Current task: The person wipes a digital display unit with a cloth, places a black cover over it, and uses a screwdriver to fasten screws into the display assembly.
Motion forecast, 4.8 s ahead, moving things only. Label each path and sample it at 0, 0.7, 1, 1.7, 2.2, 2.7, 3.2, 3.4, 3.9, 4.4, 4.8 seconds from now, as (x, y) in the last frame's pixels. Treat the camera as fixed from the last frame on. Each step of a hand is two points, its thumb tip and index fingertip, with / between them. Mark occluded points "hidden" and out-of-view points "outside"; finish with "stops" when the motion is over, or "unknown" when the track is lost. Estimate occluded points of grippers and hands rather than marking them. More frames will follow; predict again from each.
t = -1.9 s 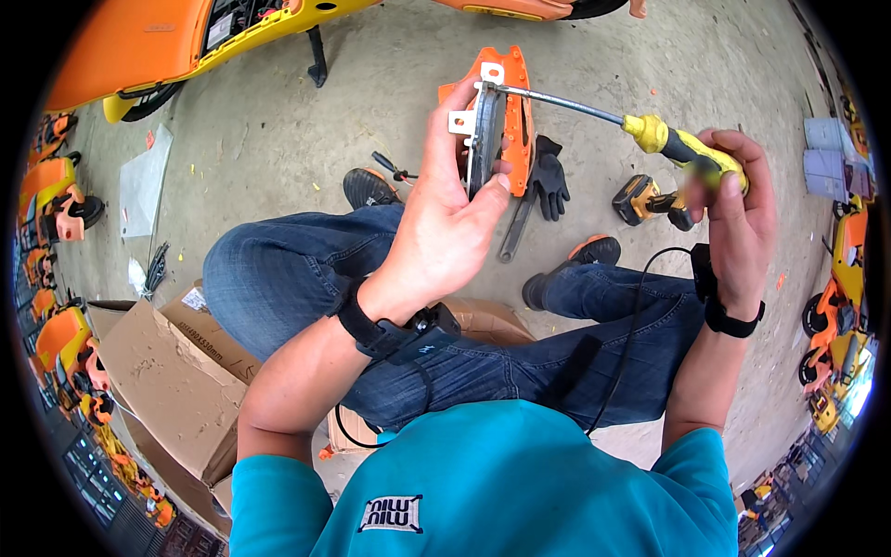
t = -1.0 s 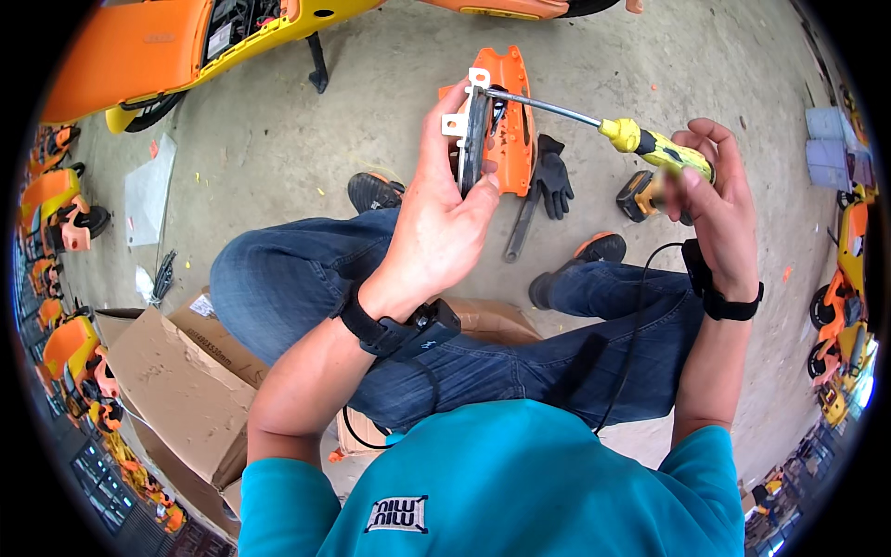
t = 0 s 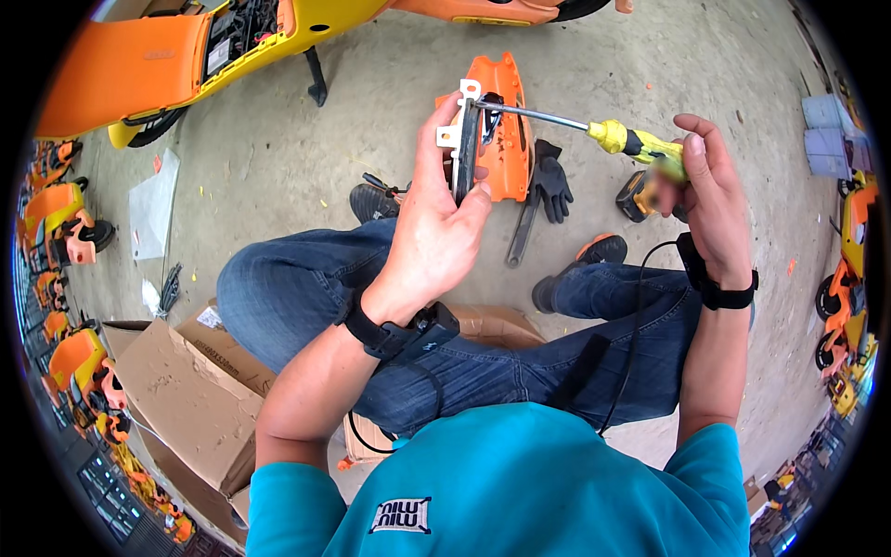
right hand: (676, 148)/(672, 122) (675, 147)/(676, 119) (677, 144)/(679, 114) (688, 138)/(673, 121) (681, 141)/(674, 118) (676, 152)/(670, 124) (673, 149)/(670, 125) (671, 152)/(674, 118) (669, 155)/(668, 128) (678, 143)/(667, 131) (665, 158)/(658, 138)

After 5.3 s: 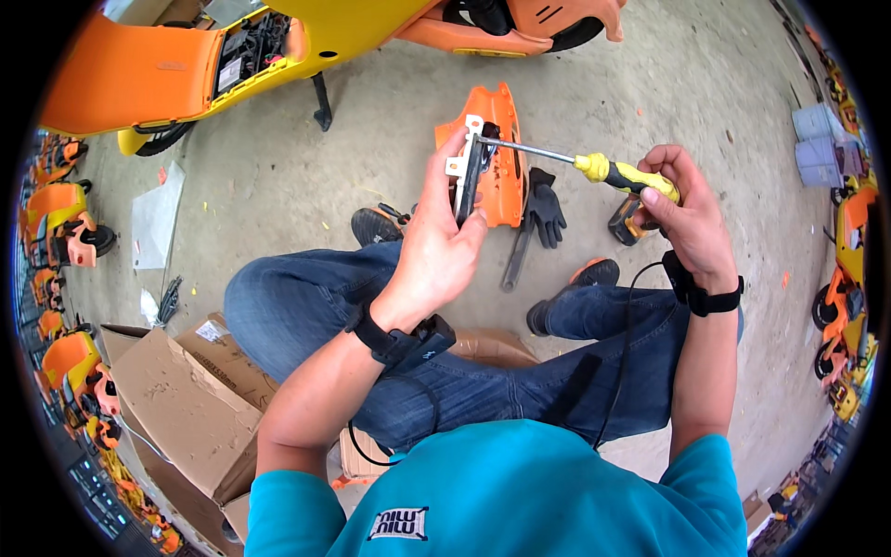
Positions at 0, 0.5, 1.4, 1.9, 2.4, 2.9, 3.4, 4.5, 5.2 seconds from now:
black oval display unit with white tabs: (469, 174) (489, 163) (468, 168) (466, 174) (437, 156) (426, 126) (477, 99) (410, 117) (383, 124)
yellow and black screwdriver: (592, 166) (575, 175) (558, 167) (603, 184) (713, 197) (860, 245) (782, 371) (496, 251) (454, 242)
left hand: (475, 216)/(462, 136) (486, 206)/(473, 129) (474, 212)/(461, 133) (474, 213)/(461, 133) (454, 163)/(442, 121) (439, 124)/(455, 103) (502, 101)/(506, 90) (397, 72)/(414, 71) (356, 72)/(381, 68)
right hand: (643, 187)/(644, 161) (653, 186)/(650, 165) (637, 185)/(639, 164) (639, 192)/(635, 181) (727, 182)/(697, 179) unknown

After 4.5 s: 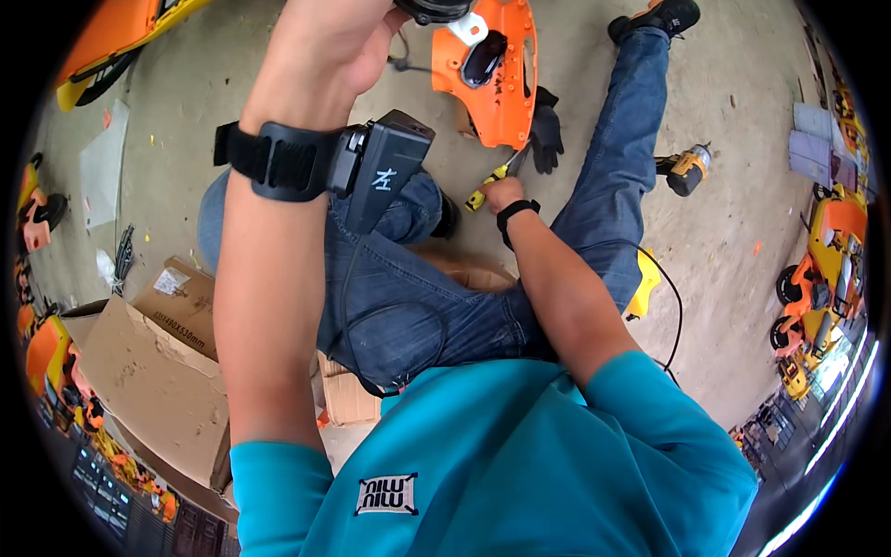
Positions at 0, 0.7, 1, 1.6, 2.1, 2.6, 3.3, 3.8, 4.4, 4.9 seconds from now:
black oval display unit with white tabs: (437, 10) (415, 10) (418, 9) (366, 5) outside (417, 10) (461, 27) (489, 99) (497, 109) (500, 109)
small metal screw: hidden hidden hidden hidden hidden (498, 85) (570, 73) (571, 67) (554, 72) (553, 73)
left hand: outside outside outside outside outside (428, 2)/outside (473, 33)/(495, 16) (513, 102)/(522, 74) (520, 115)/(532, 84) (523, 119)/(532, 87)
right hand: (481, 187)/(487, 191) (471, 165)/(478, 171) (486, 105)/(492, 104) (497, 107)/(504, 104) (486, 108)/(486, 103) (516, 68)/(506, 69) (585, 75)/(570, 66) (587, 76)/(582, 65) (570, 79)/(569, 73) (567, 81)/(569, 79)

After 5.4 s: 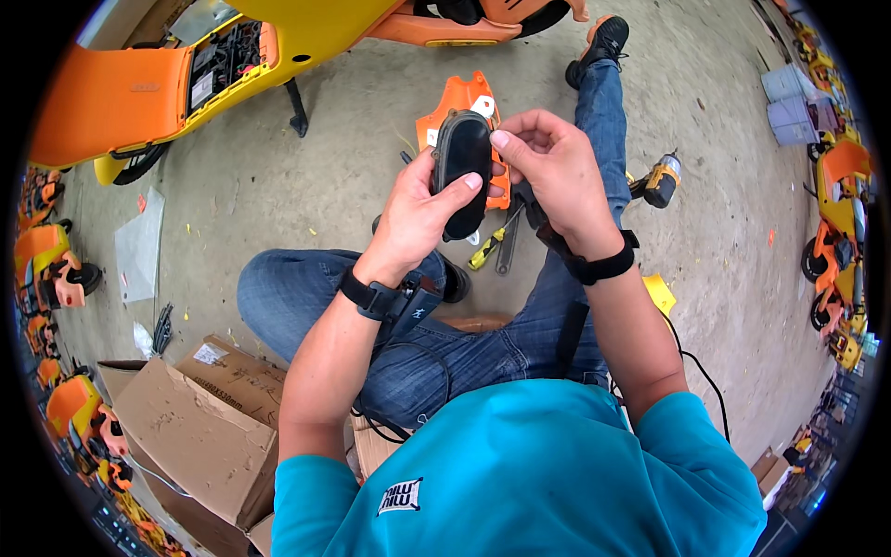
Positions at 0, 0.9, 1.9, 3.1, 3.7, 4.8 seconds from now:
black oval display unit with white tabs: (461, 173) (459, 175) (468, 167) (472, 163) (443, 163) (398, 145)
yellow and black screwdriver: (497, 235) (497, 235) (497, 235) (497, 235) (497, 235) (478, 258)
left hand: (476, 176)/(478, 148) (468, 177)/(485, 155) (482, 187)/(492, 163) (480, 189)/(487, 146) (454, 166)/(464, 145) (398, 132)/(422, 122)
right hand: (496, 138)/(498, 136) (511, 135)/(508, 134) (475, 161)/(469, 151) (465, 163)/(476, 149) (530, 110)/(526, 114) (471, 254)/(483, 254)

